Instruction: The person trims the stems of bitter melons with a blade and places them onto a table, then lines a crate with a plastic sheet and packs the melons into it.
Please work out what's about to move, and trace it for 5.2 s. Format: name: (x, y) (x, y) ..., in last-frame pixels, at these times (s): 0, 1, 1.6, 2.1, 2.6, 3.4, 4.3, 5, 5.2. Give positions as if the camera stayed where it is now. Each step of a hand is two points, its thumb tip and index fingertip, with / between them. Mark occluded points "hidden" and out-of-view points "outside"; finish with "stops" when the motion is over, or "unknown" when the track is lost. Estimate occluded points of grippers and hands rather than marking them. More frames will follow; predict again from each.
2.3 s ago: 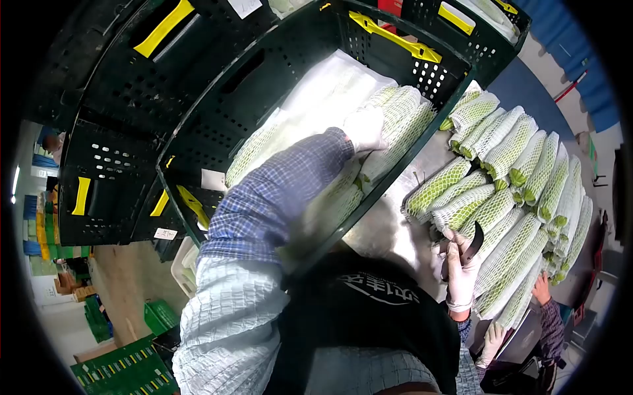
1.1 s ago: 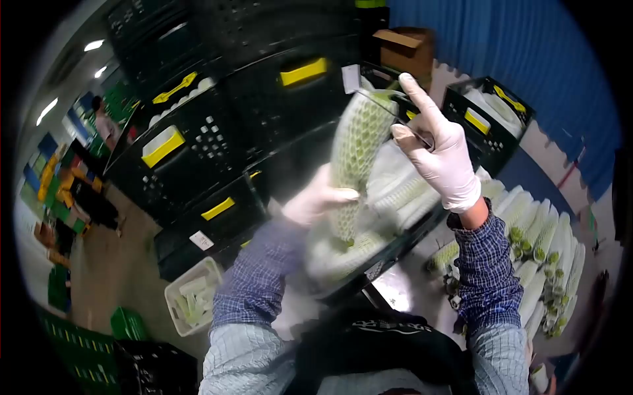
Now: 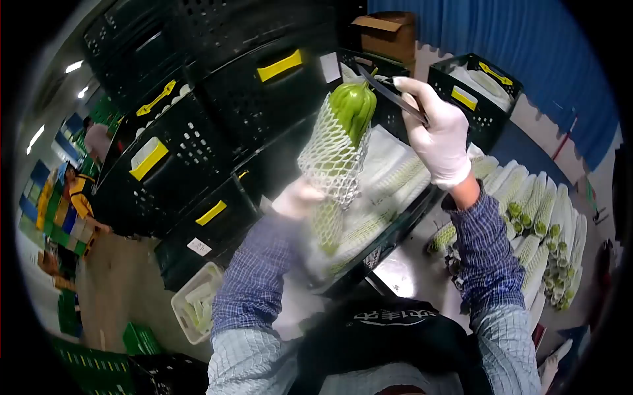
curved knife: (396, 99) (404, 134) (418, 138) (391, 149) (370, 161) (358, 173) (394, 138) (348, 239) (350, 245)
bitter melon in foam net: (338, 153) (345, 144) (369, 181) (358, 175) (346, 135) (337, 144) (347, 153) (339, 143) (338, 145)
left hand: (325, 194)/(350, 167) (347, 202)/(346, 141) (346, 176)/(336, 148) (345, 163)/(358, 151) (334, 157)/(358, 138) (349, 172)/(350, 151) (354, 183)/(354, 151) (346, 190)/(346, 148) (340, 189)/(350, 154)
right hand: (405, 102)/(401, 84) (390, 138)/(374, 157) (400, 158)/(393, 165) (391, 185)/(372, 177) (355, 188)/(368, 121) (359, 168)/(352, 161) (371, 131)/(370, 117) (350, 206)/(348, 196) (353, 206)/(351, 195)

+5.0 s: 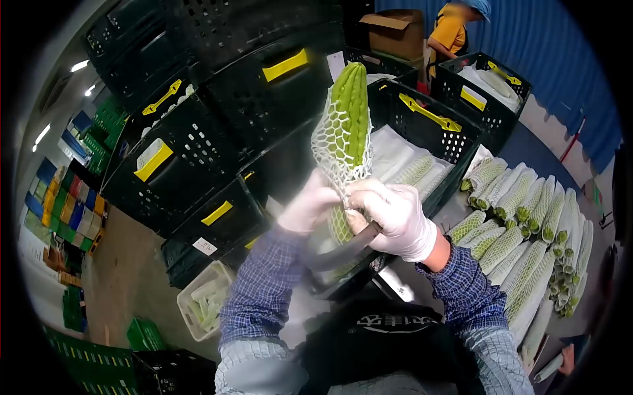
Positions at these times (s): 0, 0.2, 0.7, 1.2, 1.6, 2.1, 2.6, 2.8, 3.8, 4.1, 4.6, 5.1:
curved knife: (351, 247) (353, 253) (359, 200) (559, 262) (555, 335) (549, 322) hidden hidden hidden hidden (490, 238) (530, 139)
bitter melon in foam net: (344, 146) (343, 148) (366, 137) (533, 238) (551, 329) (542, 308) stops
bitter melon in foam net: hidden hidden hidden hidden hidden hidden hidden hidden hidden (418, 175) (415, 166) (421, 129)
left hand: (351, 195)/(352, 151) (345, 195)/(356, 157) (343, 158)/(363, 161) (462, 210)/(470, 178) (374, 132)/(385, 136) (421, 162)/(421, 154) (361, 140)/(366, 139) (353, 139)/(361, 136) (369, 151)/(372, 150) (389, 172)/(384, 170) (410, 184)/(401, 168) (404, 167)/(417, 146)
right hand: (354, 212)/(353, 203) (358, 213)/(355, 202) (359, 226)/(402, 180) (530, 278)/(533, 250) (541, 340)/(543, 336) (542, 325)/(546, 322) (559, 321)/(528, 321) (541, 316)/(508, 318) (537, 265)/(508, 281) (494, 248)/(476, 266) (456, 260)/(448, 259) (489, 153)/(496, 127)

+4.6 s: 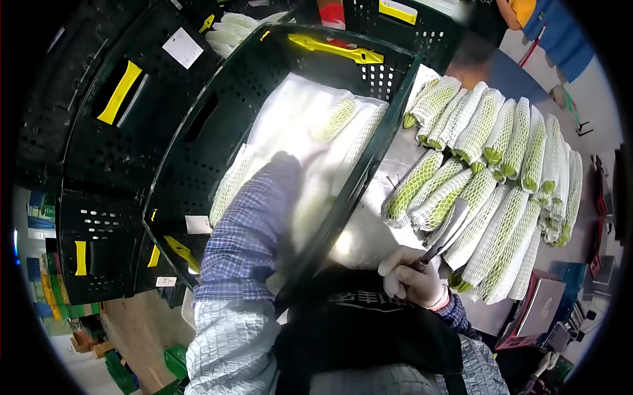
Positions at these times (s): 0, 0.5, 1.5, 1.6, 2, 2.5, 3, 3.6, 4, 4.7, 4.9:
curved knife: (445, 234) (528, 122) (241, 309) (245, 331) (273, 121) (366, 37) (198, 183) (280, 117) (267, 298) (248, 349) (225, 334)
bitter melon in foam net: (329, 123) (249, 149) (215, 178) (220, 181) (224, 160) (188, 147) (197, 193) (231, 164) (230, 175) (223, 190) (257, 196)
left hand: (328, 149)/(315, 129) (242, 231)/(272, 161) (247, 224)/(213, 163) (244, 223)/(207, 173) (237, 243)/(208, 155) (208, 222)/(175, 160) (187, 180)/(150, 145) (252, 242)/(244, 174) (257, 241)/(255, 167) (248, 280)/(239, 177) (231, 225)/(239, 180)
right hand: (395, 273)/(384, 272) (414, 166)/(432, 94) (266, 278)/(240, 273) (266, 286)/(235, 283) (341, 117)/(333, 88) (366, 74)/(370, 73) (210, 280)/(200, 183) (265, 161)/(258, 64) (248, 244)/(219, 234) (252, 301)/(203, 296) (255, 301)/(205, 288)

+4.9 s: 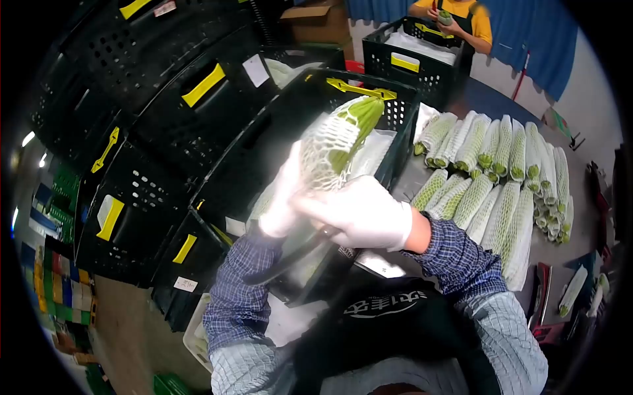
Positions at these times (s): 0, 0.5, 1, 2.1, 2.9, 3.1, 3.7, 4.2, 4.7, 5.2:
curved knife: (291, 259) (283, 260) (278, 263) (454, 149) (537, 272) (541, 270) (503, 242) (464, 240) (459, 250) (457, 269)
bitter melon in foam net: (336, 146) (349, 153) (326, 153) (427, 152) (534, 250) (530, 261) stops
white liner sheet: (371, 158) (371, 158) (371, 158) (371, 158) (371, 158) (371, 158) (331, 178) (368, 143) (368, 143) (332, 167)
left hand: (320, 158)/(321, 140) (340, 174)/(322, 136) (340, 197)/(332, 148) (343, 194)/(360, 147) (314, 143)/(321, 134) (310, 151)/(317, 145) (292, 192)/(283, 185) (353, 173)/(350, 163) (346, 180)/(344, 173) (326, 203)/(321, 207)
right hand: (325, 225)/(294, 197) (316, 234)/(294, 215) (316, 234)/(286, 210) (435, 204)/(430, 171) (528, 276)/(538, 266) (536, 273)/(542, 266) (477, 250)/(474, 237) (465, 250)/(465, 243) (465, 260)/(468, 252) (450, 270)/(448, 256)

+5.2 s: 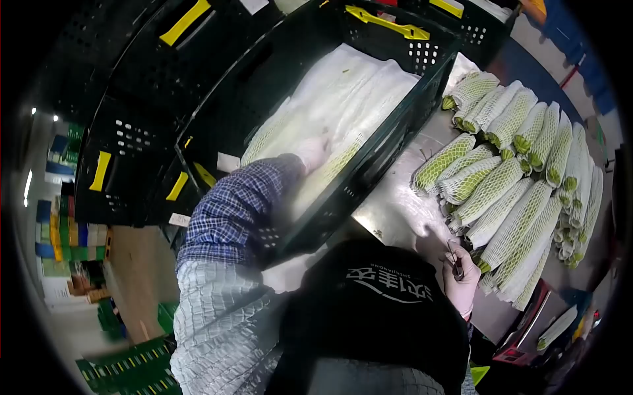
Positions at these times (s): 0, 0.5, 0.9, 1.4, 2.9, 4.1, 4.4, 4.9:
curved knife: (456, 265) (456, 245) (452, 238) (434, 249) (236, 232) (284, 243) (295, 254) (305, 261)
bitter melon in foam net: (334, 166) (334, 166) (334, 166) (327, 175) (281, 110) (292, 140) (272, 137) (259, 105)
white liner sheet: (336, 109) (343, 99) (341, 98) (312, 173) stops
left hand: (329, 147)/(324, 150) (339, 143)/(329, 131) (331, 123)/(330, 123) (335, 182)/(332, 166) (286, 149)/(301, 109) (273, 115)/(249, 90) (282, 116)/(250, 82) (310, 137)/(293, 80)
right hand: (449, 262)/(451, 245) (448, 243)/(449, 226) (448, 247)/(443, 217) (433, 250)/(429, 230) (292, 198)/(257, 184) (333, 198)/(325, 195) (340, 208)/(316, 196) (340, 208)/(325, 198)

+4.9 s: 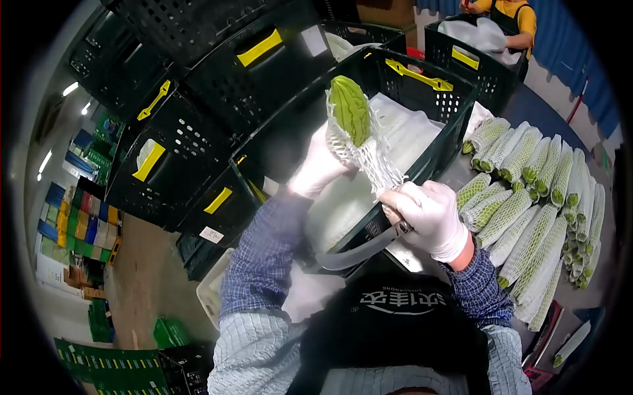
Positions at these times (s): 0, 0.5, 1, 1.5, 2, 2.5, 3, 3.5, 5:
curved knife: (365, 251) (367, 255) (466, 206) (468, 137) (487, 139) (500, 140) (432, 121) (483, 118) (352, 203)
bitter melon in foam net: (347, 123) (368, 125) (386, 145) (387, 148) (398, 150) (396, 147) (385, 134) (385, 127) (372, 128)
left hand: (371, 157)/(359, 114) (374, 172)/(375, 128) (364, 164)/(364, 133) (360, 154)/(358, 121) (386, 171)/(371, 132) (373, 165)/(371, 124) (383, 169)/(369, 125) (385, 178)/(383, 134) (374, 164)/(387, 150)
right hand: (394, 209)/(387, 197) (399, 211)/(392, 198) (445, 186)/(452, 157) (417, 165)/(427, 143) (429, 160)/(438, 139) (446, 148)/(437, 136) (389, 147)/(407, 117) (409, 129)/(428, 91) (382, 168)/(379, 154)

